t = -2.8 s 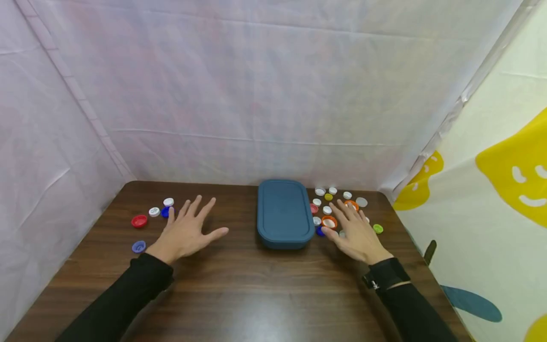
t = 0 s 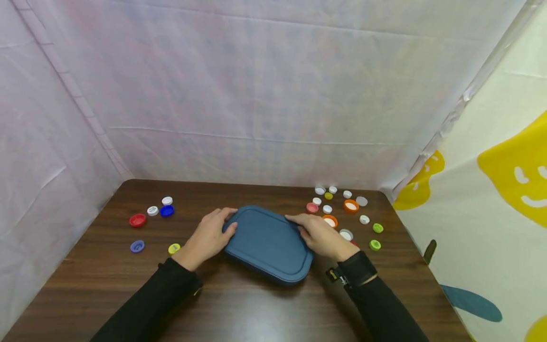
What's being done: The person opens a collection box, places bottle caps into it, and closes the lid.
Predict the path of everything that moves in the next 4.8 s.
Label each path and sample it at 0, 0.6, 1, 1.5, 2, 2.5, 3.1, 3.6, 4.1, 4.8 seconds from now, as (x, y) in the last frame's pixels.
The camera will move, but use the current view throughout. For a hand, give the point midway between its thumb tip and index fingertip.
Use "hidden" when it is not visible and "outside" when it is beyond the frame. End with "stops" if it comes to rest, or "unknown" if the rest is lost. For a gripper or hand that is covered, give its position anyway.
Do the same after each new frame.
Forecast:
blue plastic box: (268, 250) (256, 248) (256, 243) stops
blue plastic lid: (268, 242) (256, 242) (256, 236) (256, 237) (258, 237) (259, 237) (260, 232) (259, 230) (261, 222) (261, 206)
left hand: (235, 217) (219, 222) (215, 223) (219, 224) (227, 240) (229, 238) (228, 237) stops
right hand: (289, 220) (279, 224) (256, 252) (239, 261) (241, 263) (227, 262) (229, 255) (231, 250) (236, 239) (253, 205)

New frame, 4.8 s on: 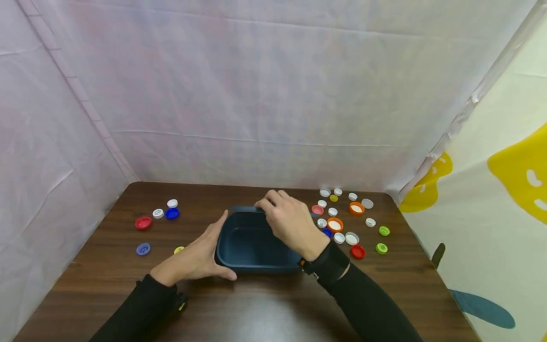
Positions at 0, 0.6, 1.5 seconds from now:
blue plastic lid: (267, 209) (274, 195) (267, 193)
left hand: (230, 239) (231, 230) (224, 229)
right hand: (259, 208) (275, 186) (254, 173)

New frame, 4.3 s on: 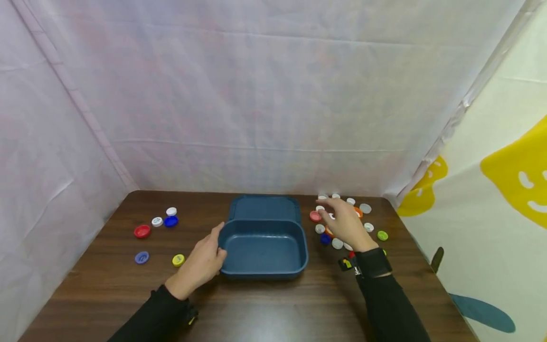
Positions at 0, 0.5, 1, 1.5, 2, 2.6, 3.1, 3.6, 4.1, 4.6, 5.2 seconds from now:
clear cap with white liner: (350, 245) (350, 245) (350, 245) (349, 243) (350, 242) (337, 229) (300, 229) (278, 251) (277, 257) stops
right hand: (315, 206) (331, 222) (338, 237) (341, 242) (343, 242) (330, 228) (294, 230) (272, 253) (271, 250) (285, 226) (327, 210)

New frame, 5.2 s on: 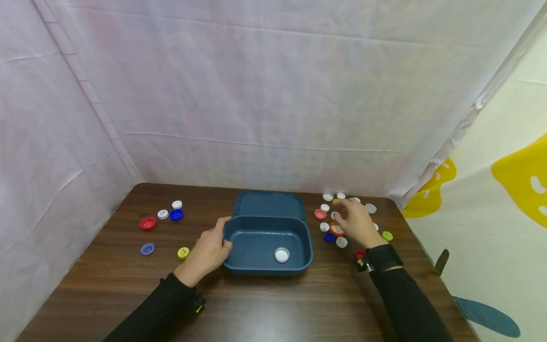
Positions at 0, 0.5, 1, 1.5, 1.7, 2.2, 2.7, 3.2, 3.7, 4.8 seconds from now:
translucent gray cap: (370, 208) (370, 208) (370, 208) (370, 210) (370, 210) (356, 208) (320, 213) (291, 235) hidden (291, 241)
right hand: (331, 209) (361, 205) (365, 208) (364, 210) (364, 209) (349, 206) (313, 212) (285, 237) (283, 240) (296, 220)

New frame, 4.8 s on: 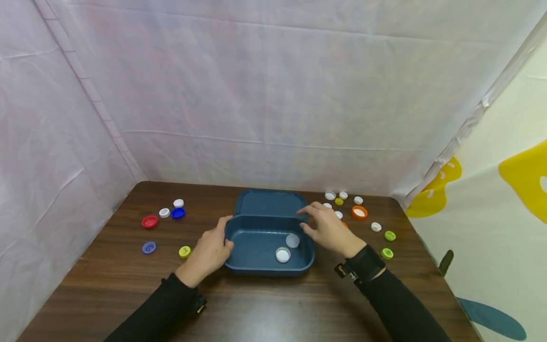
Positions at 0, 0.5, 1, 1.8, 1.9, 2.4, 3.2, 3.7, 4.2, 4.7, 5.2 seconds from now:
white bottle cap: (358, 199) (358, 199) (357, 200) (356, 200) (356, 199) (355, 198) (345, 201) (324, 209) (306, 228) (295, 245) (294, 254)
right hand: (297, 219) (321, 206) (338, 201) (349, 196) (349, 198) (349, 203) (339, 199) (315, 207) (297, 228) (286, 246) (286, 242)

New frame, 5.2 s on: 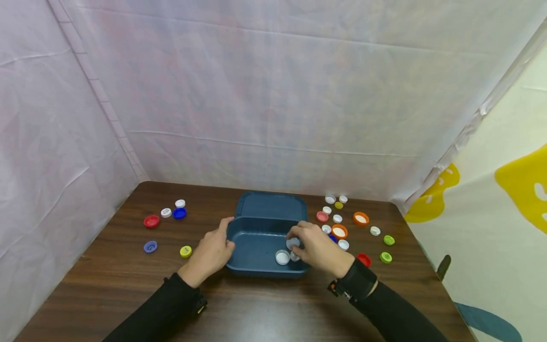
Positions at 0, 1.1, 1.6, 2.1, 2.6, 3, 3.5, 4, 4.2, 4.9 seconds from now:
white bottle cap: (343, 199) (343, 199) (343, 199) (343, 199) (343, 199) (345, 201) (348, 202) (335, 203) (325, 208) (283, 232)
right hand: (286, 244) (309, 215) (325, 206) (333, 201) (338, 203) (341, 206) (341, 202) (321, 202) (311, 207) (280, 236)

